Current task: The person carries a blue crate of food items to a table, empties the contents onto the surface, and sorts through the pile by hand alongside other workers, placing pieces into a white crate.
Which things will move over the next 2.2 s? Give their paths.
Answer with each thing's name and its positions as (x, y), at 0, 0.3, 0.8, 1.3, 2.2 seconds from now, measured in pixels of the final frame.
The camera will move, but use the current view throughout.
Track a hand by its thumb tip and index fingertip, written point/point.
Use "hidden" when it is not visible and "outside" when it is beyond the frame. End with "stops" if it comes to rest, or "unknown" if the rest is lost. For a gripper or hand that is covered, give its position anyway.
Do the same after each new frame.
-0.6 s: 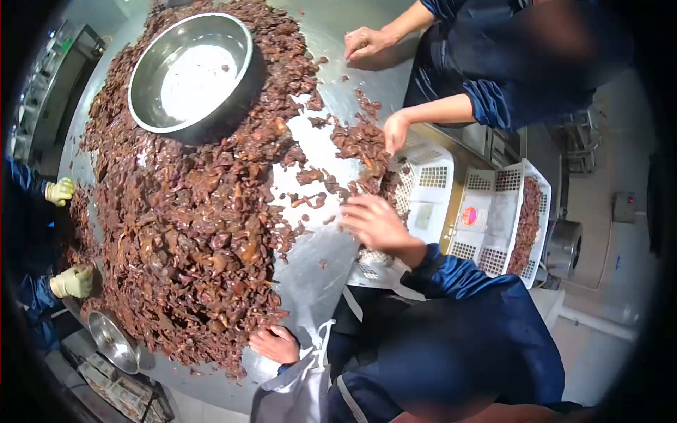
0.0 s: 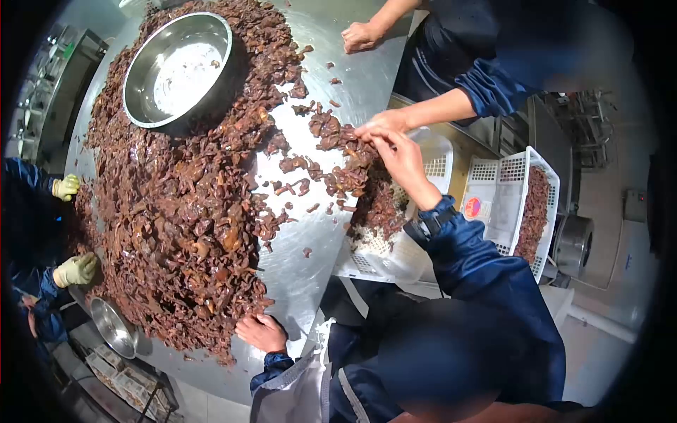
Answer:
small cluster of brown meat pieces: (341, 184) (341, 184) (318, 178) (344, 177) hidden
right hand: (372, 142)/(369, 132) (359, 190)/(355, 180) (326, 209)/(317, 193) (275, 252)/(243, 242) (337, 180)/(327, 177)

